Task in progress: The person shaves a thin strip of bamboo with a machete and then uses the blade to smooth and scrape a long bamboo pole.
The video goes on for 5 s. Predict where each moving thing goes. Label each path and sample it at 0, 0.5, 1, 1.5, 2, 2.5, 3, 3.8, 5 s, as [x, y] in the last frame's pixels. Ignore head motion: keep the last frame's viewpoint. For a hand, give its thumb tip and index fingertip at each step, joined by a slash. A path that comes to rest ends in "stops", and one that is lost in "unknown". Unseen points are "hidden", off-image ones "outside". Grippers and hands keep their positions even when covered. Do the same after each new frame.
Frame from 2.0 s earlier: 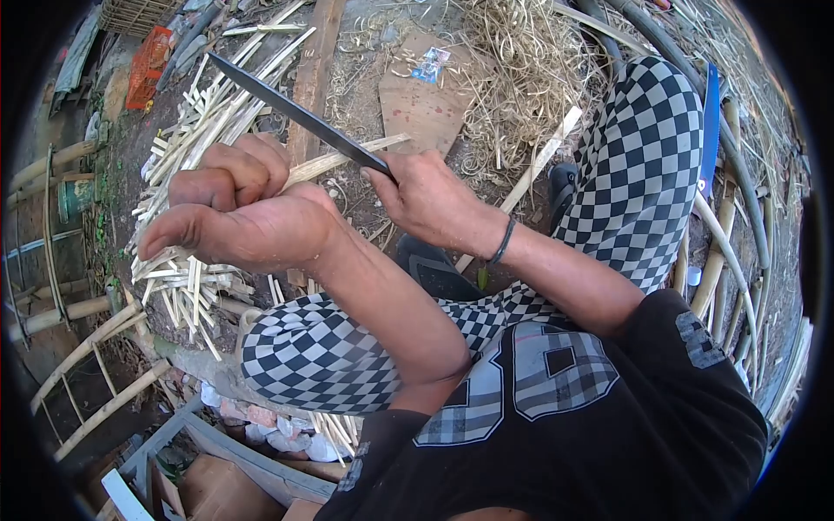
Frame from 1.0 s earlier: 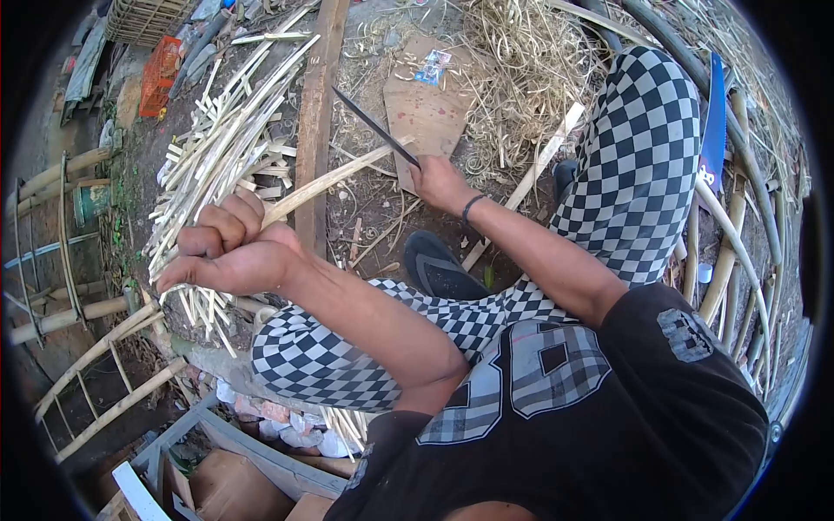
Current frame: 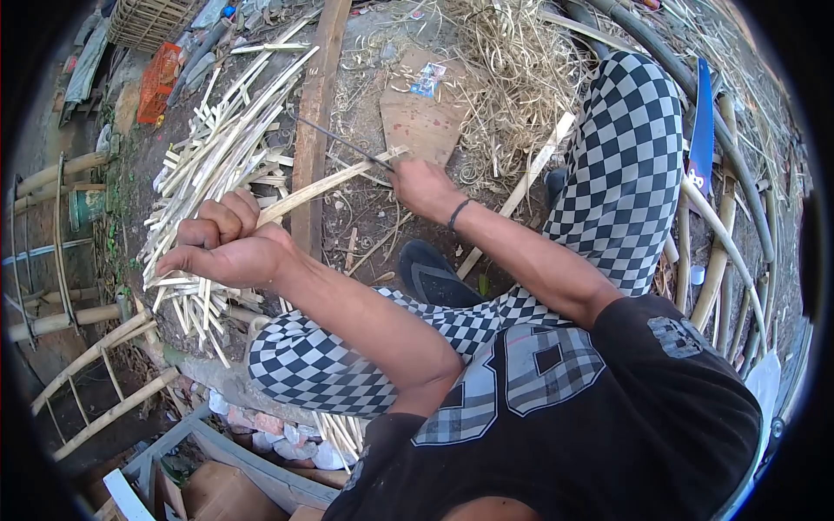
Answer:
dark-bladed machete: [353, 147] [344, 153] [418, 145] [348, 140] [361, 136] [349, 140] [364, 138] [276, 171] [289, 173]
left hand: [151, 272]/[215, 247] [153, 276]/[214, 251] [153, 267]/[209, 255] [164, 239]/[226, 242] [162, 238]/[217, 243] [165, 242]/[217, 247] [164, 243]/[215, 247] [159, 238]/[223, 224] [163, 256]/[222, 244]
right hand: [395, 173]/[400, 176] [398, 181]/[400, 184] [430, 171]/[439, 178] [379, 176]/[386, 177] [389, 170]/[397, 171] [396, 176]/[398, 172] [410, 170]/[410, 170] [344, 206]/[361, 200] [345, 203]/[357, 201]

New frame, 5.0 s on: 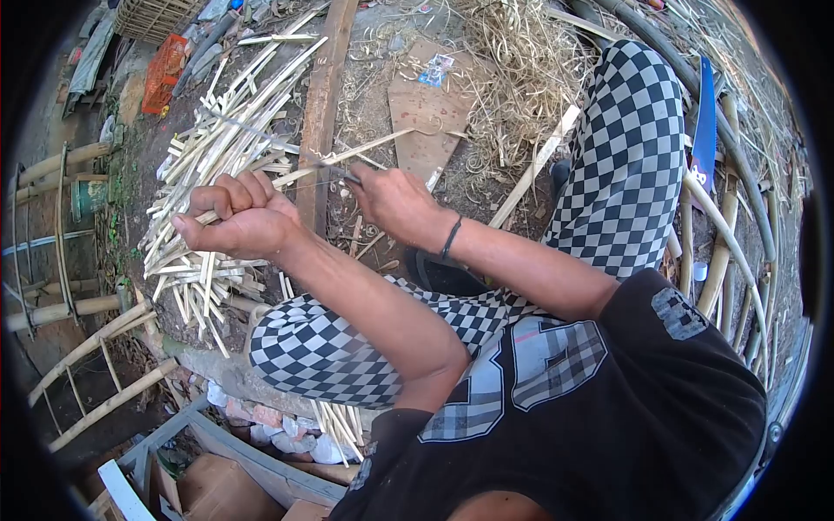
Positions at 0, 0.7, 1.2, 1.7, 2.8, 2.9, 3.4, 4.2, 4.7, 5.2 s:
dark-bladed machete: [297, 152] [323, 139] [293, 156] [308, 142] [428, 137] [424, 136] [299, 148] [316, 140] [374, 127] [366, 133]
thin bamboo strip: [306, 171] [303, 165] [298, 172] [294, 172] [294, 178] [290, 180] [288, 174] [292, 168] [291, 166] [294, 178]
left hand: [166, 226]/[227, 217] [159, 222]/[213, 213] [162, 235]/[210, 226] [160, 237]/[208, 225] [161, 235]/[209, 225] [160, 238]/[209, 226] [160, 241]/[212, 216] [154, 239]/[205, 213] [154, 233]/[207, 206] [164, 236]/[212, 227]
right hand: [353, 184]/[365, 182] [366, 169]/[376, 168] [356, 177]/[365, 175] [361, 165]/[367, 160] [455, 160]/[457, 157] [451, 167]/[454, 163] [351, 183]/[359, 182] [368, 170]/[380, 169] [404, 158]/[414, 161] [403, 162]/[411, 159]

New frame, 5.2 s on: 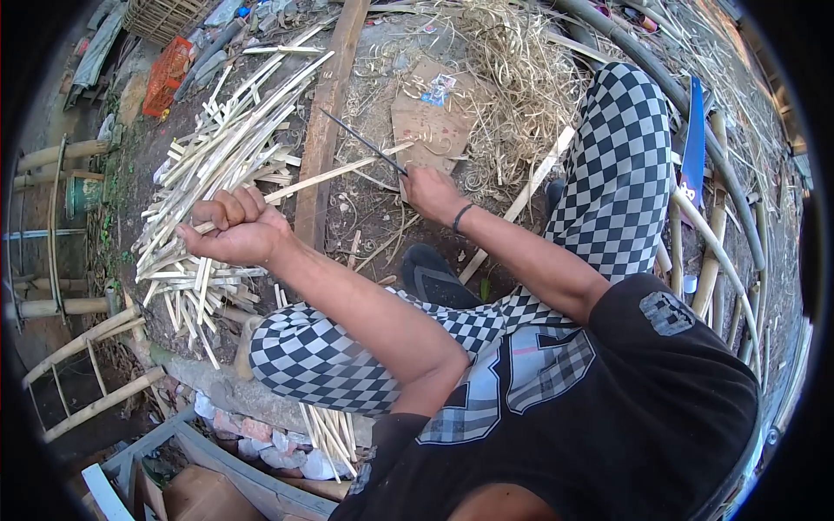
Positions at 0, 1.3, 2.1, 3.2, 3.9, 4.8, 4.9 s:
dark-bladed machete: [371, 147] [344, 146] [376, 140] [387, 144] [313, 156] [370, 135] [371, 140]
left hand: [172, 229]/[222, 225] [169, 236]/[219, 214] [169, 247]/[218, 226] [170, 239]/[220, 219] stops
right hand: [406, 176]/[413, 175] [383, 175]/[393, 180] [406, 168]/[412, 169] [427, 177]/[428, 171] [355, 183]/[366, 183] [412, 169]/[418, 173] [418, 172]/[421, 176]

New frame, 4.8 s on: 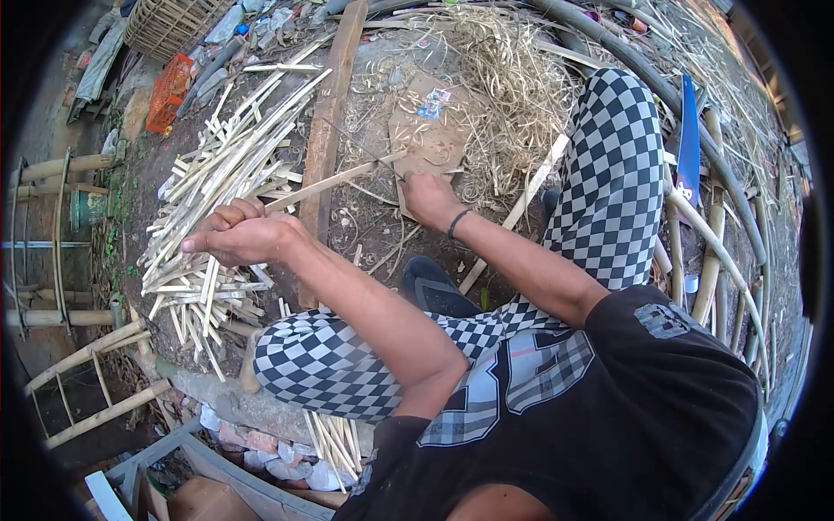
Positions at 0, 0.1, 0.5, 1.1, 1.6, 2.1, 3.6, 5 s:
dark-bladed machete: [367, 151] [369, 157] [419, 166] [345, 152] [313, 161] [294, 169] [376, 162] [418, 159]
left hand: [180, 248]/[227, 233] [180, 252]/[227, 237] [186, 250]/[224, 206] [197, 210]/[243, 201] [187, 223]/[230, 213] [183, 238]/[228, 223] [185, 245]/[226, 233] [187, 228]/[231, 225]
right hand: [409, 183]/[414, 187] [415, 186]/[418, 190] [435, 193]/[439, 194] [390, 188]/[387, 175] [373, 193]/[367, 178] [375, 197]/[363, 181] [400, 187]/[392, 172] [440, 187]/[439, 176]

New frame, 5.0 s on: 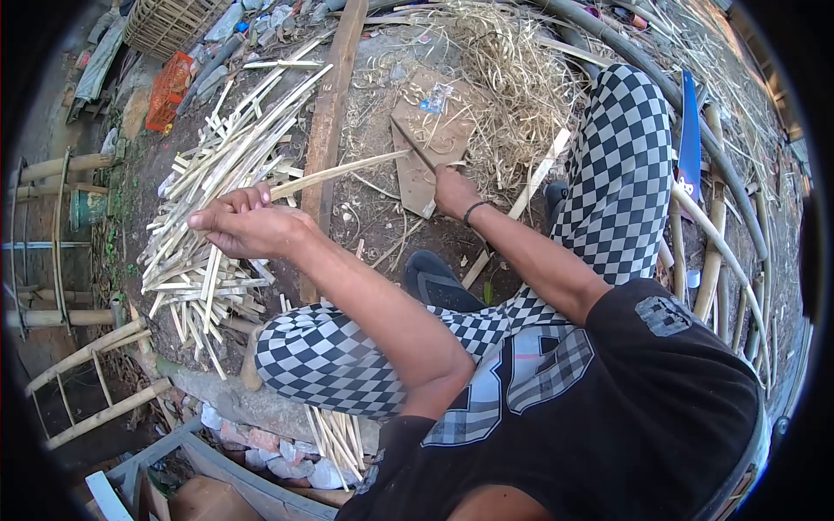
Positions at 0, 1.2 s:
dark-bladed machete: [421, 152] [363, 150]
left hand: [186, 219]/[232, 217] [181, 237]/[234, 228]
right hand: [443, 181]/[442, 170] [415, 185]/[407, 175]

